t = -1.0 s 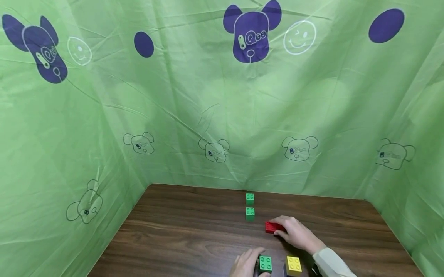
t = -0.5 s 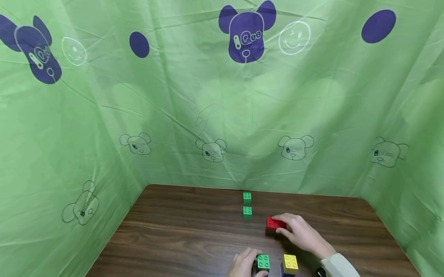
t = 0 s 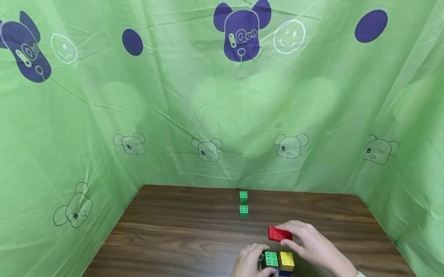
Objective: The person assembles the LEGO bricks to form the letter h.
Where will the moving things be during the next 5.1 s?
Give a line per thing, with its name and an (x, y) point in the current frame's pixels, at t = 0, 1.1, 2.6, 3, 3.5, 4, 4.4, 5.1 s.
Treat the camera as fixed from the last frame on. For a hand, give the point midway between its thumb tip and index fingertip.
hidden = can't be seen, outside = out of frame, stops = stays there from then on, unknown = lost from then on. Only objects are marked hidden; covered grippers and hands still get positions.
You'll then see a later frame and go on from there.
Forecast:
red rectangular brick: (280, 234) (276, 255) stops
right hand: (278, 239) (273, 261) stops

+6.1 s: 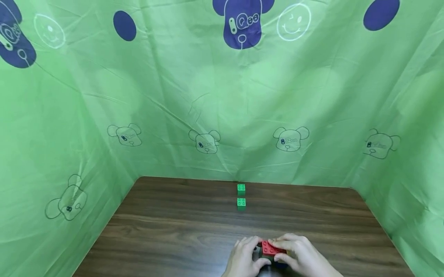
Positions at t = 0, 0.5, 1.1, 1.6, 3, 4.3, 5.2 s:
red rectangular brick: (274, 248) (274, 250) (281, 228) stops
green square brick: (241, 204) (241, 204) (241, 204) (241, 204) (241, 204) (242, 205) (251, 200)
green and blue brick stack: (268, 258) (268, 259) (268, 260) (269, 259) (271, 239) stops
left hand: (269, 255) (270, 257) (268, 257) (269, 258) (246, 215) (242, 207) (252, 201)
right hand: (272, 252) (273, 253) (277, 253) (278, 255) (282, 231) (281, 233) (281, 234)

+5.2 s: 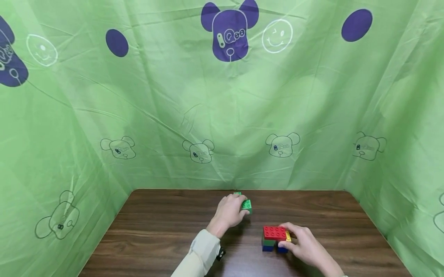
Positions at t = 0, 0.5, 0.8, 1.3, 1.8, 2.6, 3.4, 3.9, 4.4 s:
green square brick: (246, 206) (268, 204) (270, 216) (270, 226) stops
left hand: (248, 208) (270, 205) (272, 218) (272, 228) (272, 232) (271, 234) stops

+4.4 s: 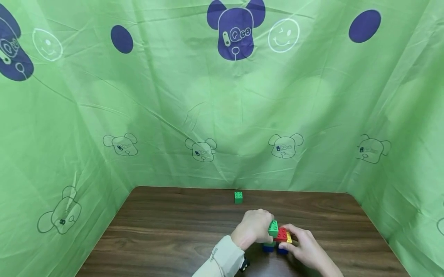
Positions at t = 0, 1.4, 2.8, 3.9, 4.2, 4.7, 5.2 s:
green square brick: (238, 197) (239, 198) (246, 197) (272, 220) stops
left hand: (271, 237) (239, 192) (244, 197) (273, 220) (272, 224) stops

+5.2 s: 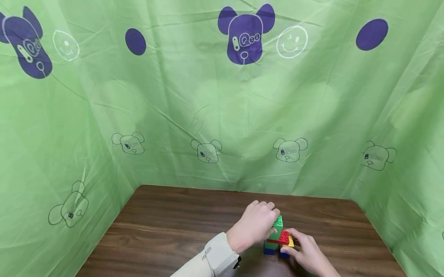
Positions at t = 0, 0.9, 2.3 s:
red rectangular brick: (280, 239) (281, 237) (272, 233)
green square brick: (275, 235) (276, 232) (264, 227)
green square brick: (277, 223) (276, 221) (266, 213)
green and blue brick stack: (270, 249) (270, 246) (261, 248)
yellow and blue brick stack: (287, 249) (287, 246) (277, 247)
left hand: (277, 227) (273, 233) (262, 232)

